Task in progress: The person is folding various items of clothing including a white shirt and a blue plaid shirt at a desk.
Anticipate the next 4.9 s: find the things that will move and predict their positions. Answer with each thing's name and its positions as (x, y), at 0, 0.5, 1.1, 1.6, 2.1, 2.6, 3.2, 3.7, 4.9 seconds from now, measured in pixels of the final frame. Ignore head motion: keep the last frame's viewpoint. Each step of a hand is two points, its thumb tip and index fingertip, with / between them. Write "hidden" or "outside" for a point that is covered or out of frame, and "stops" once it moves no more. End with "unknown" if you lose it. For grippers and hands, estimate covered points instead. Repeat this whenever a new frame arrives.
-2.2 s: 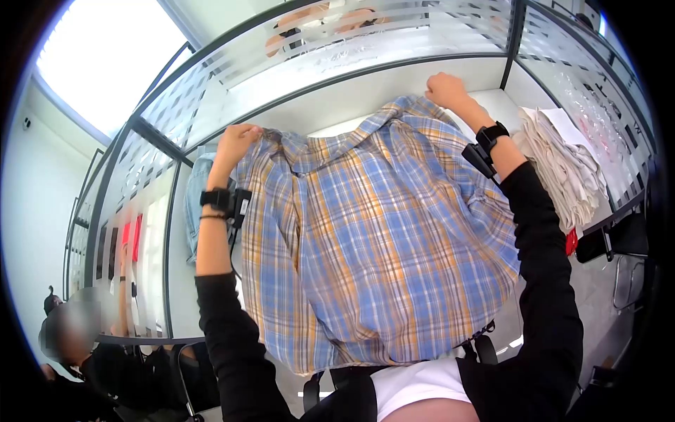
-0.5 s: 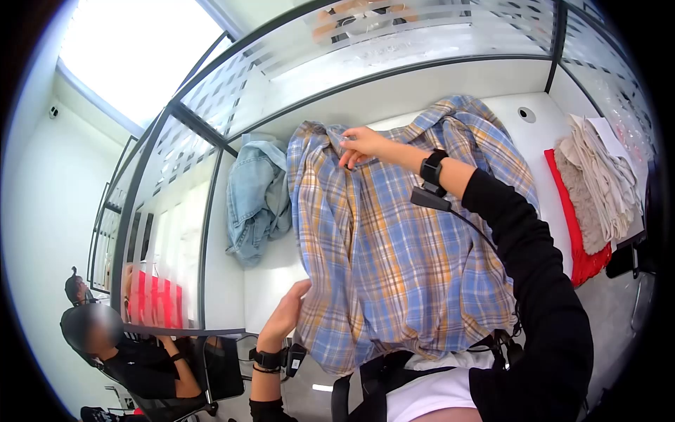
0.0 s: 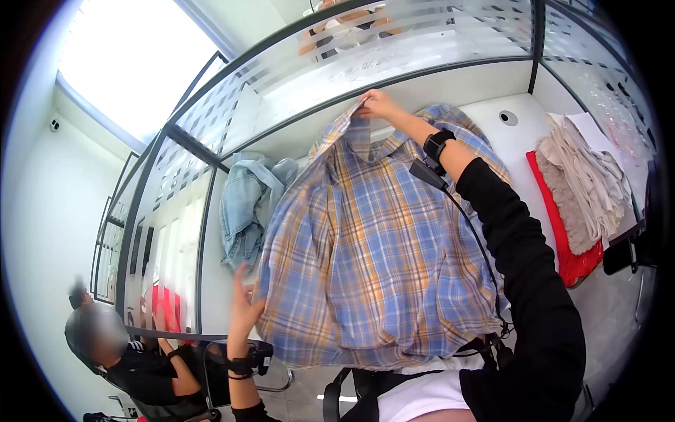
blue plaid shirt: (380, 245) (374, 251) (374, 243) (385, 248) (391, 243) (389, 249) (405, 248) (411, 231) (419, 232)
left hand: (267, 299)/(246, 268) (216, 304)/(209, 303) (429, 357)/(426, 338) (451, 369)/(465, 338) (338, 324)/(329, 322) (328, 336)/(322, 338) (294, 331)/(290, 333) (436, 277)/(433, 261) (465, 242)/(462, 187)
right hand: (360, 102)/(356, 99) (349, 112)/(361, 100) (372, 92)/(366, 71) (425, 171)/(420, 158) (504, 226)/(508, 213) (517, 262)/(521, 230) (548, 224)/(552, 212) (541, 223)/(535, 225) (538, 215)/(523, 212)

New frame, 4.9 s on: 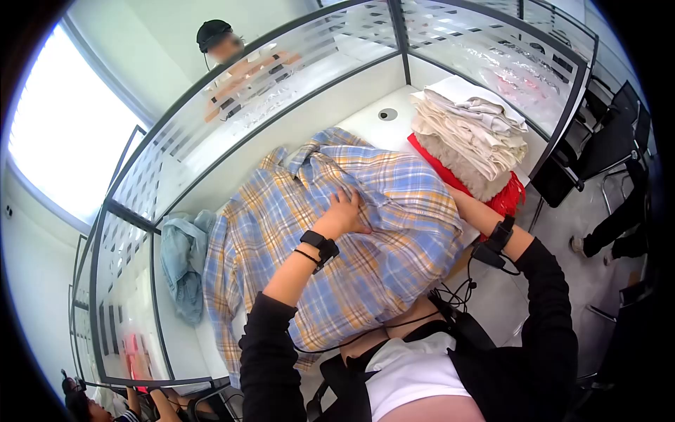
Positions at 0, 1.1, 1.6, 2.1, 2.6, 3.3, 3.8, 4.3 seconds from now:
blue plaid shirt: (329, 243) (340, 249) (345, 254) (343, 254) (343, 243) (361, 238) stops
left hand: (369, 236)/(352, 191) (366, 236)/(352, 194) (367, 237)/(351, 195) (367, 235)/(352, 196) (342, 153)/(357, 143) (322, 106)/(325, 103) (319, 112)/(324, 105) (319, 112)/(326, 105)
right hand: (425, 186)/(414, 190) (460, 223)/(456, 176) (491, 238)/(491, 207) (490, 225)/(492, 200) (503, 256)/(489, 212) (517, 248)/(527, 238) (492, 254)/(492, 255) (516, 243)/(525, 241)

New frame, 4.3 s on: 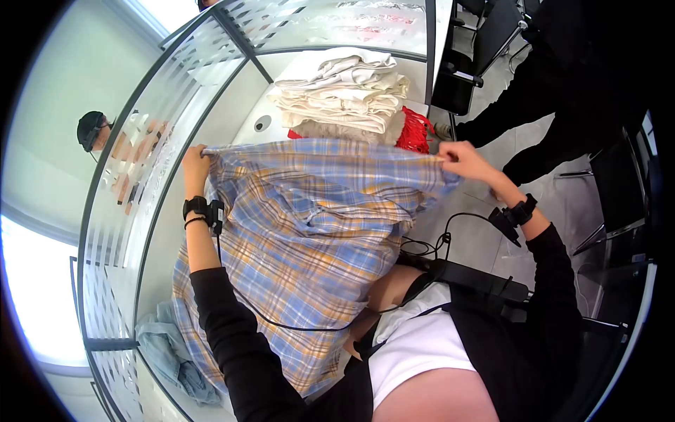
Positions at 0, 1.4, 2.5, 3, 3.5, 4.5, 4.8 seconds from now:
blue plaid shirt: (297, 243) (298, 265) hidden hidden (268, 282) (274, 291) (287, 283)
left hand: (203, 155)/(206, 146) (229, 221)/(204, 215) unknown
right hand: (443, 166)/(451, 159) (423, 209)/(421, 169) unknown

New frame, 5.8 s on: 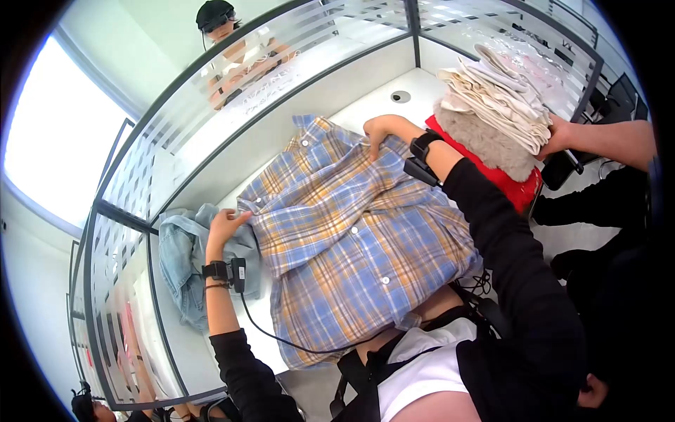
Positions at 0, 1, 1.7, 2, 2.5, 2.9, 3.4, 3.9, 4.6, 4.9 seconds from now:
blue plaid shirt: (348, 234) (368, 232) (368, 240) (369, 244) (371, 234) (379, 224) (419, 207) (402, 205) (380, 213) (369, 193)
left hand: (253, 217)/(236, 223) (269, 305)/(271, 282) (299, 333)/(309, 330) (278, 308)/(270, 293) (284, 281)/(266, 249) (321, 232)/(301, 191) (410, 203)/(416, 170) (411, 277)/(428, 251) (321, 197)/(325, 194) (325, 203)/(329, 195)
right hand: (374, 160)/(375, 139) (426, 193)/(421, 189) (436, 253)/(429, 244) (435, 304)/(433, 286) (336, 334)/(315, 328) (347, 317)/(340, 302) (495, 197)/(490, 182) (455, 227)/(431, 196) (438, 202)/(426, 178) (406, 161)/(410, 155)

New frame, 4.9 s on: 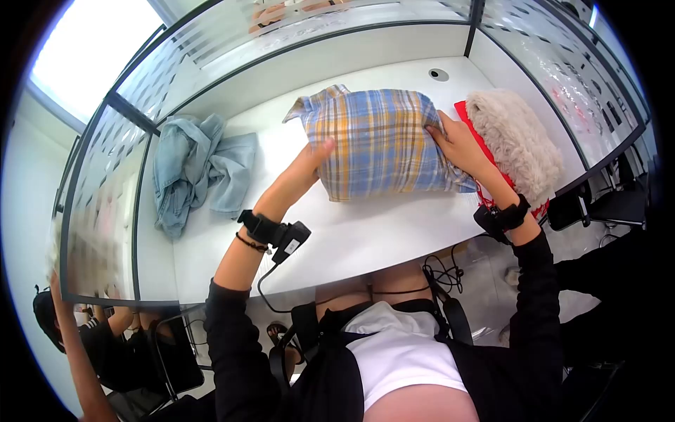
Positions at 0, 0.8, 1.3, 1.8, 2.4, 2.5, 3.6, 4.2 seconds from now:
blue plaid shirt: (380, 143) (386, 160) (386, 163) (390, 178) (528, 132) (531, 139) (538, 131) (538, 131)
light blue jeans: (200, 169) (200, 169) (200, 169) (200, 169) (200, 169) (200, 169) (203, 168) (284, 159)
left hand: (332, 137)/(339, 134) (383, 162)/(387, 136) (358, 164)/(332, 135) (348, 175)/(336, 149) (508, 92)/(511, 85) (508, 91)/(508, 87) (181, 180)/(156, 171) (348, 234)/(375, 214)
right hand: (427, 128)/(433, 124) (415, 137)/(429, 125) (414, 152)/(433, 149) (438, 157)/(428, 154) (565, 170)/(563, 158) (566, 177)/(563, 166) (371, 227)/(366, 228) (421, 152)/(408, 130)

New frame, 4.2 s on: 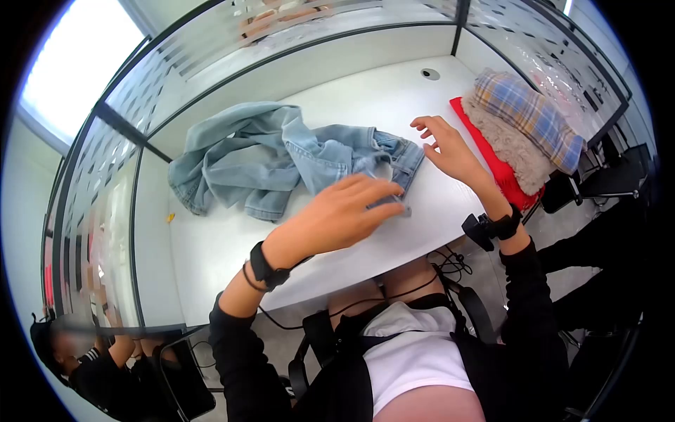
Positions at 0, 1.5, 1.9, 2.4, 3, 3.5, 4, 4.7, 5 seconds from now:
light blue jeans: (295, 160) (309, 194) (312, 197) (303, 197) (305, 204) (304, 205) (297, 206) (307, 185) (314, 176)
left hand: (371, 229)/(399, 205) (272, 258)/(290, 247) (276, 270)/(269, 253) (252, 275)/(264, 258) (265, 284)/(269, 272) (314, 291)/(314, 278) (282, 306)/(304, 288) (370, 221)/(372, 192) (377, 200)/(397, 205)
right hand: (428, 146)/(415, 125) (421, 173)/(411, 175) (424, 171)/(421, 175) (429, 183)/(418, 183) (425, 194)/(418, 191) (425, 197)/(416, 193) (424, 196)/(410, 196) (420, 200)/(410, 196) (408, 187)/(399, 171)

